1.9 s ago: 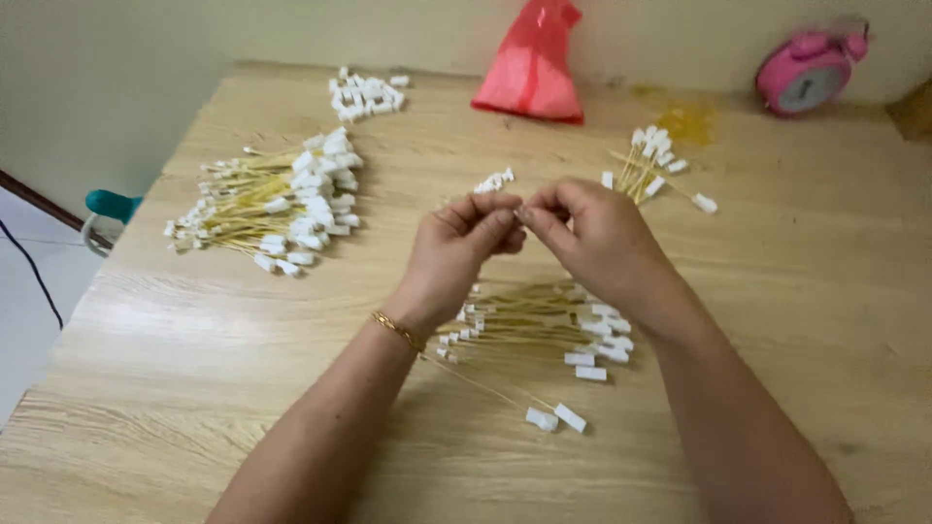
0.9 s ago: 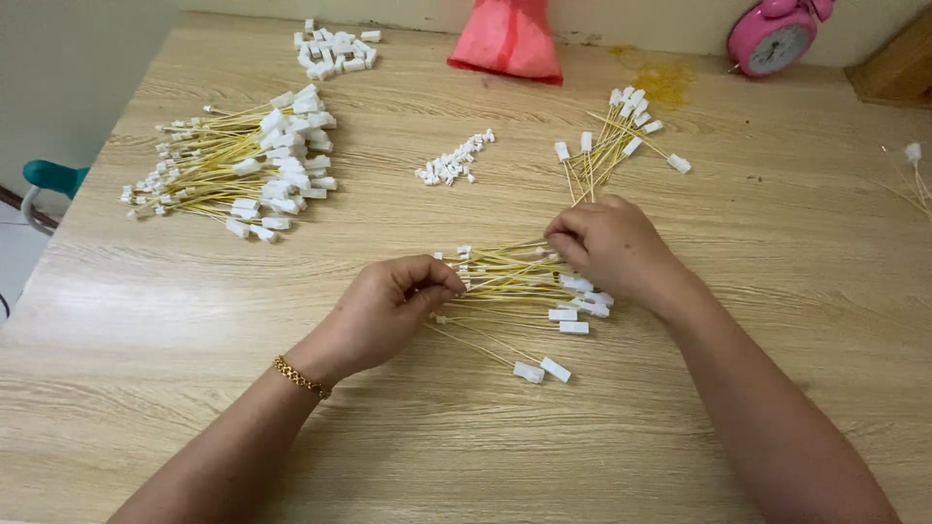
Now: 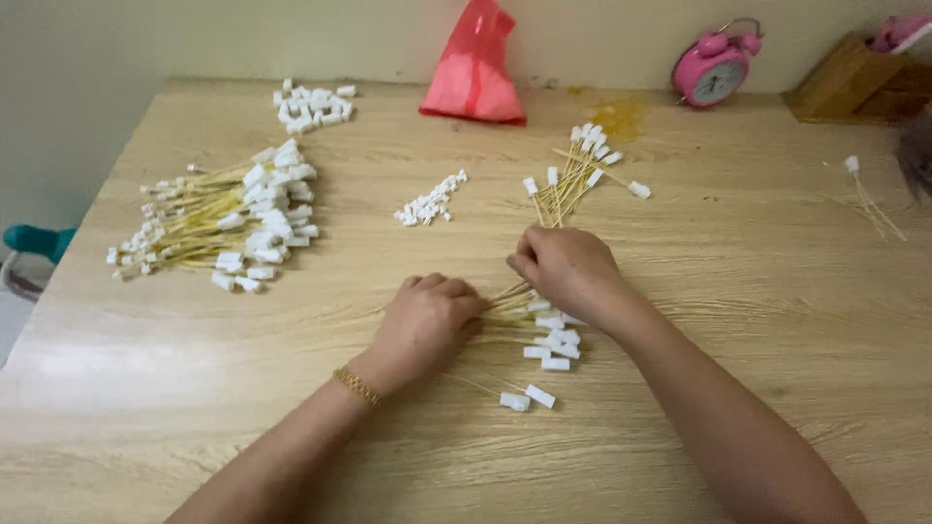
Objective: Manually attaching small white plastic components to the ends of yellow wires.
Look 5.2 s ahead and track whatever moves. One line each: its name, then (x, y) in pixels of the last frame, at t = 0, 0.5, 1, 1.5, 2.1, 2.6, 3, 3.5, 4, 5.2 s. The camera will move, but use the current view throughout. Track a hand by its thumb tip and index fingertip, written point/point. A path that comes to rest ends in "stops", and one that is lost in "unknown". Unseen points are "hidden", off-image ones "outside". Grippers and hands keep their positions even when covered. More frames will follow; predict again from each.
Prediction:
yellow wire with white connector: (607, 173) (607, 173) (604, 176) (551, 213) (534, 208) (530, 211) (534, 206) (528, 207) (535, 220) (523, 228)
left hand: (477, 327)/(484, 309) (509, 271)/(510, 261) (455, 263)/(453, 252) (551, 231)/(544, 178) (476, 216)/(476, 215) (483, 210)/(484, 209) (483, 206)/(489, 200) (481, 197)/(481, 200) (454, 265)/(443, 258) (458, 215)/(473, 220)
right hand: (510, 262)/(529, 264) (515, 254)/(520, 255) (632, 198)/(645, 186) (590, 212)/(604, 188) (604, 203)/(618, 172) (498, 212)/(502, 203) (515, 204)/(518, 206) (512, 204)/(513, 208) (502, 220)/(508, 225) (495, 232)/(505, 234)

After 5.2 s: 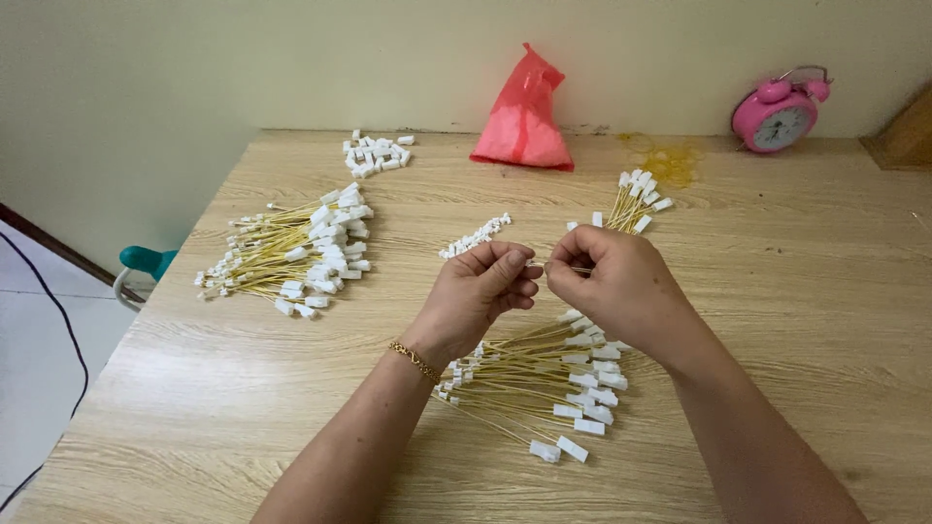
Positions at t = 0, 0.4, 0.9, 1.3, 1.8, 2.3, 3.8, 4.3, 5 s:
yellow wire with white connector: (577, 268) (578, 268) (581, 272) (580, 270) (578, 272) (573, 275) (535, 325) hidden hidden
yellow wire with white connector: hidden hidden hidden hidden hidden hidden (618, 242) (623, 228) (561, 260)
left hand: (513, 253)/(527, 258) (513, 251)/(529, 255) (518, 256)/(530, 260) (519, 258)/(529, 260) (519, 260)/(531, 265) (523, 264)/(531, 263) (494, 338)/(494, 333) (576, 273)/(572, 223) (507, 275)/(512, 280)
right hand: (549, 271)/(559, 273) (552, 271)/(562, 273) (554, 273)/(565, 275) (553, 273)/(563, 274) (549, 273)/(555, 276) (547, 274)/(551, 281) (643, 233)/(632, 224) (648, 224)/(654, 214) (595, 233)/(606, 222)

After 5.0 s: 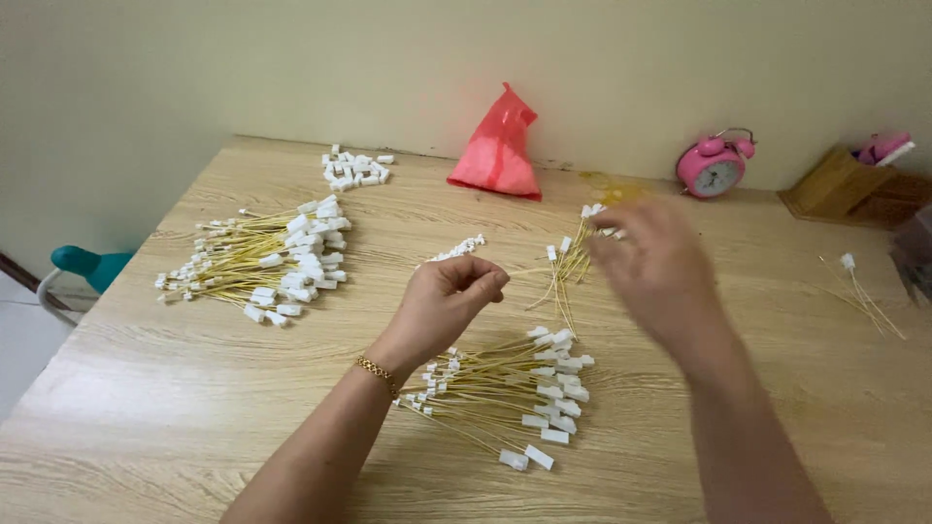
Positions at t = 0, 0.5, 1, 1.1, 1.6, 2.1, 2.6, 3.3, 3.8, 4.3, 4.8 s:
yellow wire with white connector: (550, 266) (545, 275) (545, 272) (546, 271) (548, 269) (547, 272) (545, 276) (546, 275) (557, 276) (541, 281) (542, 283)
left hand: (501, 278)/(503, 284) (500, 279)/(507, 274) (502, 276)/(506, 272) (503, 275)/(505, 277) (503, 278)/(507, 273) (501, 274)/(507, 272) (496, 272)/(504, 272) (465, 263)/(468, 259) (467, 279)/(472, 271) (478, 274)/(480, 268) (478, 281)/(487, 270)
right hand: (583, 242)/(591, 234) (521, 271)/(520, 274) (523, 269)/(521, 277) (523, 268)/(521, 274) (526, 267)/(523, 270) (525, 273)/(522, 279) (523, 275)/(522, 282) (522, 272)/(523, 279) (534, 273)/(535, 281) (522, 278)/(523, 288) (518, 283)/(519, 290)

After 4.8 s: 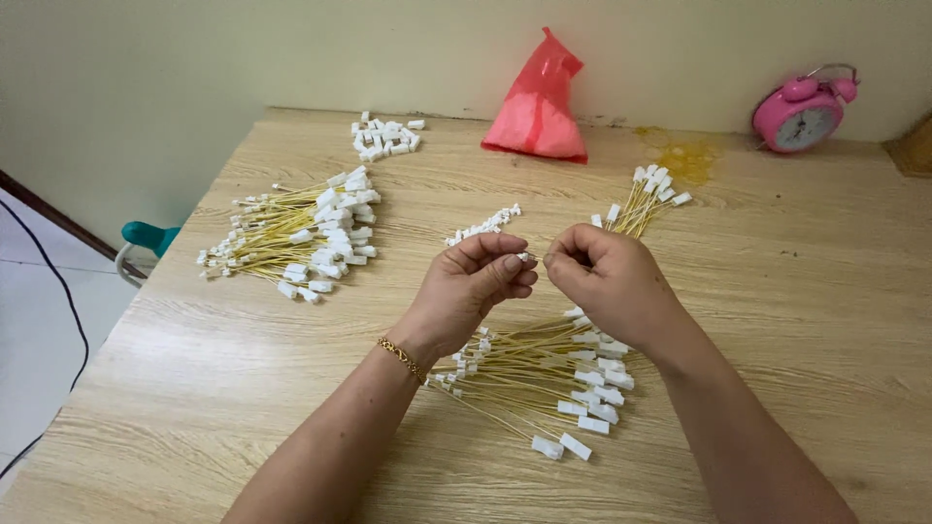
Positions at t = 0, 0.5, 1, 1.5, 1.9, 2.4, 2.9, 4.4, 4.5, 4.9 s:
yellow wire with white connector: (580, 262) (578, 266) (577, 267) (571, 270) (547, 317) hidden hidden hidden hidden hidden
yellow wire with white connector: hidden (654, 219) (654, 219) (654, 219) (654, 219) (649, 220) (678, 204) (575, 253) stops
left hand: (509, 259)/(519, 247) (513, 262)/(525, 252) (515, 262)/(525, 253) (516, 265)/(524, 256) (510, 279)/(516, 277) (510, 305)/(504, 298) (588, 263)/(579, 210) (524, 256)/(529, 249) stops
right hand: (553, 262)/(554, 270) (549, 265)/(555, 270) (548, 264)/(554, 269) (541, 262)/(545, 270) (560, 256)/(563, 258) (679, 208)/(673, 186) (722, 216)/(733, 204) (555, 250)/(552, 258) stops

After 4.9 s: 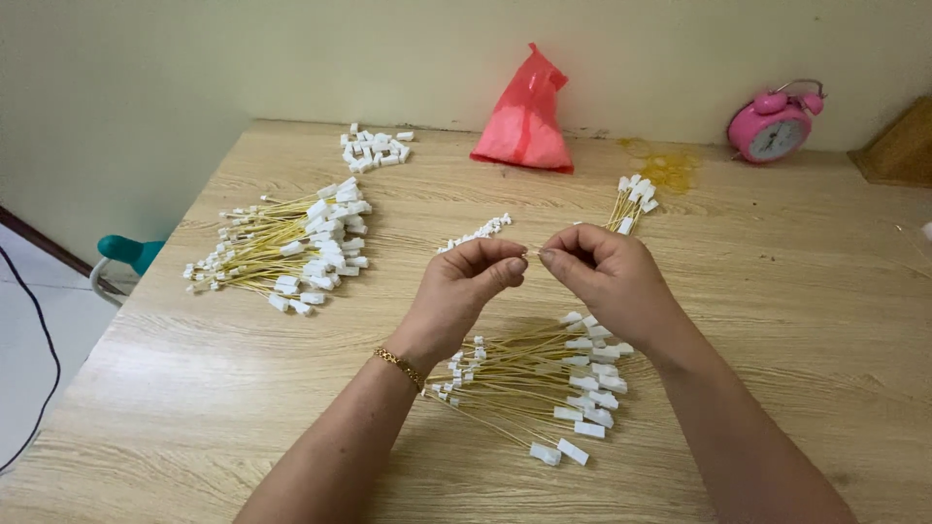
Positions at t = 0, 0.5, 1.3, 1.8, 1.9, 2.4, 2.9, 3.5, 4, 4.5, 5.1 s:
yellow wire with white connector: (572, 258) (573, 264) (571, 272) (569, 277) (568, 279) (562, 286) (561, 288) (551, 292) (530, 328) hidden hidden
yellow wire with white connector: (588, 259) (588, 259) (588, 259) (588, 259) (588, 259) (588, 259) (588, 259) (588, 259) (588, 259) (589, 241) (610, 246)
left hand: (515, 265)/(523, 256) (517, 262)/(522, 261) (463, 273)/(450, 261) (469, 264)/(458, 264) (477, 266)/(472, 268) (495, 278)/(514, 274) (496, 283)/(515, 277) (499, 283)/(507, 280) (487, 329)/(486, 312) unknown
right hand: (548, 256)/(545, 261) (545, 262)/(543, 267) (544, 268)/(548, 276) (539, 276)/(541, 282) (537, 278)/(541, 286) (535, 284)/(539, 290) (532, 292)/(540, 294) (517, 285)/(519, 291) (585, 226)/(592, 220) (579, 215)/(591, 194) (645, 195)/(654, 187)

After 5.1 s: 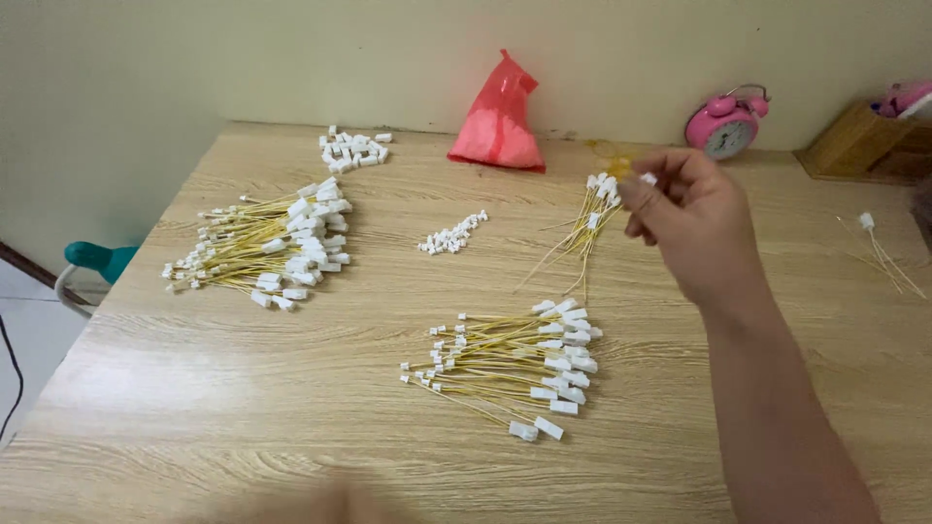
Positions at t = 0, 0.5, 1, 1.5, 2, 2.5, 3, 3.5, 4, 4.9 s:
yellow wire with white connector: (600, 223) (561, 258) (548, 260) (558, 276) (562, 275) (549, 280) (546, 287) stops
left hand: (365, 466)/(374, 394) (522, 289)/(534, 276) (501, 270)/(502, 280) (506, 271)/(521, 270) (510, 272)/(518, 268) (480, 268)/(482, 256) (410, 257)/(408, 250) (480, 274)/(482, 257) (488, 282)/(500, 273) (489, 288)/(500, 276)
right hand: (626, 181)/(633, 174) (582, 231)/(593, 218) (598, 228)/(621, 204) (536, 273)/(535, 273) (539, 275)/(534, 279) (528, 279)/(527, 280) (521, 287)/(520, 288) stops

